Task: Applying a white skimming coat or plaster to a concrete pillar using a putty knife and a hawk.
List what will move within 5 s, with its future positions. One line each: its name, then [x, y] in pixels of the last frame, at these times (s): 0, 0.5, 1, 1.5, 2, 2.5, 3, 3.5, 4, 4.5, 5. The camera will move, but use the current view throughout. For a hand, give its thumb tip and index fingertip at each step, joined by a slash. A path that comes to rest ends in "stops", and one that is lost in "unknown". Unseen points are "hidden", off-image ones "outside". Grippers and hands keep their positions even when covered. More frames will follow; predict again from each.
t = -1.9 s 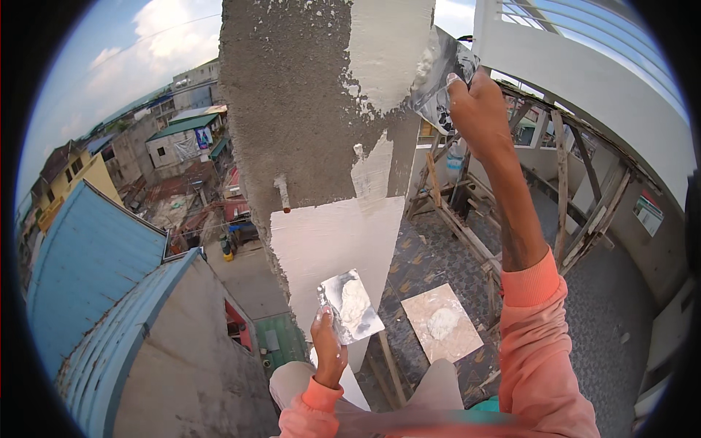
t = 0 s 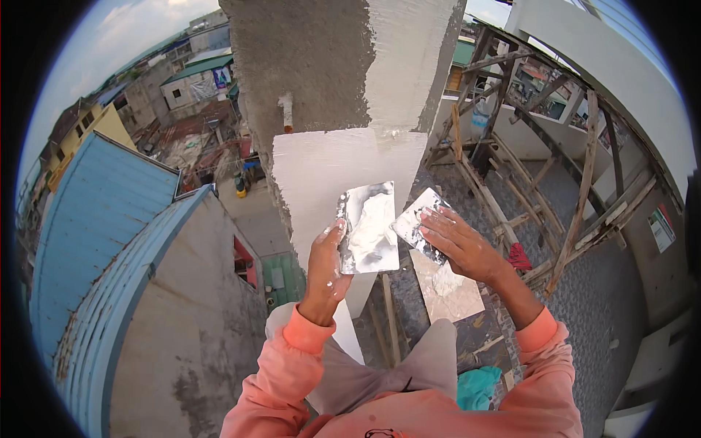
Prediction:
wide metal putty knife: [425, 222] [415, 230] [478, 102] [452, 49] [420, 46] outside outside [413, 93] outside [423, 84] [404, 168]
metal blade with plaster mound: [367, 228] [366, 239] [370, 215] [348, 243] [335, 251] [346, 253] [351, 255] [350, 256] [353, 256] [343, 258] [339, 261]
left hand: [340, 222]/[356, 216] [353, 221]/[368, 222] [349, 207]/[366, 205] [324, 235]/[341, 232] [313, 242]/[329, 237] [322, 246]/[335, 244] [328, 249]/[341, 245] [328, 250]/[342, 246] [329, 248]/[342, 248] [321, 252]/[336, 249] [319, 255]/[333, 251]
right hand: [446, 244]/[425, 231] [436, 248]/[411, 247] [495, 119]/[483, 104] [446, 72]/[454, 66] [418, 75]/[433, 54] outside [472, 7]/outside [421, 119]/[410, 89] outside [437, 113]/[414, 81] [410, 193]/[402, 169]

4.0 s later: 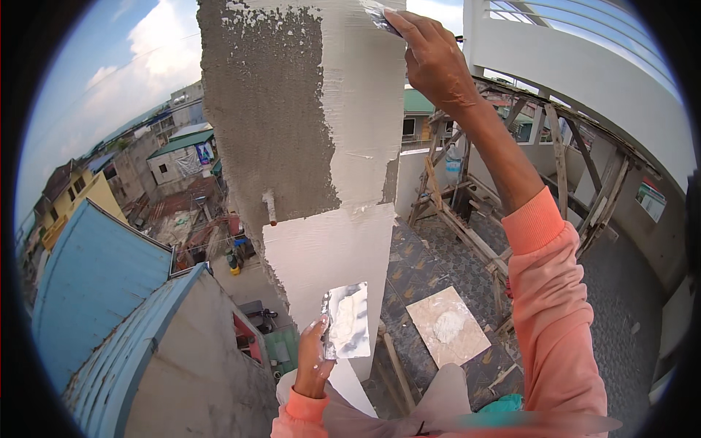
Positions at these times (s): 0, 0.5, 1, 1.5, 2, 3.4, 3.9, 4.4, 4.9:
wide metal putty knife: [380, 18] [378, 161] [376, 237] [408, 200] [361, 194] [327, 47] [323, 51] [337, 218] [443, 129]
metal blade with plaster mound: [345, 322] [336, 324] [333, 328] [332, 330] [329, 336] [323, 317] [318, 320] [315, 322] [310, 331]
left hand: [322, 318]/[334, 316] [316, 322]/[329, 318] [314, 325]/[326, 320] [313, 327]/[325, 321] [311, 334]/[320, 325] [298, 315]/[311, 310] [297, 321]/[307, 311] [293, 321]/[304, 313] [290, 331]/[302, 321]
right hand: [413, 45]/[388, 13] [395, 184]/[369, 161] [386, 258]/[374, 238] [412, 209]/[408, 194] [352, 224]/[366, 195] [364, 88]/[347, 48] [345, 79]/[317, 50] [345, 241]/[330, 220] [445, 147]/[442, 130]

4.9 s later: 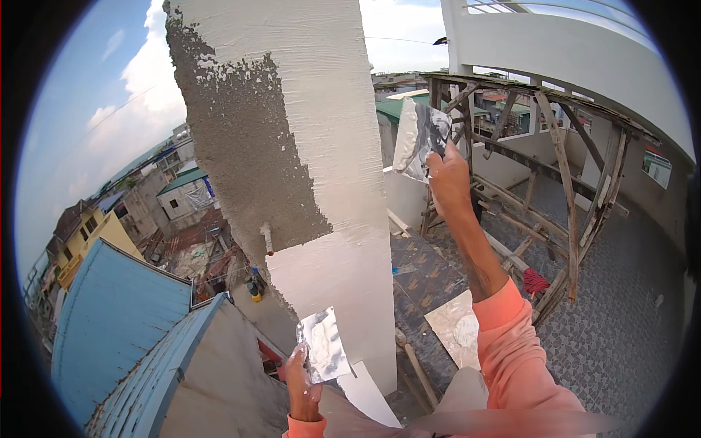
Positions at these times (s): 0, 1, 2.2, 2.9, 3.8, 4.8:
wide metal putty knife: [424, 140] [370, 175] [412, 321] [399, 328] [387, 329] [240, 45]
metal blade with plaster mound: [322, 346] [329, 306] [364, 292] [380, 311] [360, 325] [330, 336]
left hand: [303, 347]/[314, 337] [297, 306]/[312, 294] [353, 307]/[357, 309] [368, 335]/[367, 317] [345, 360]/[351, 336] [327, 360]/[326, 352]
right hand: [428, 158]/[424, 141] [403, 223]/[387, 178] [426, 329]/[423, 318] [408, 327]/[400, 315] [400, 327]/[390, 315] [262, 60]/[239, 43]

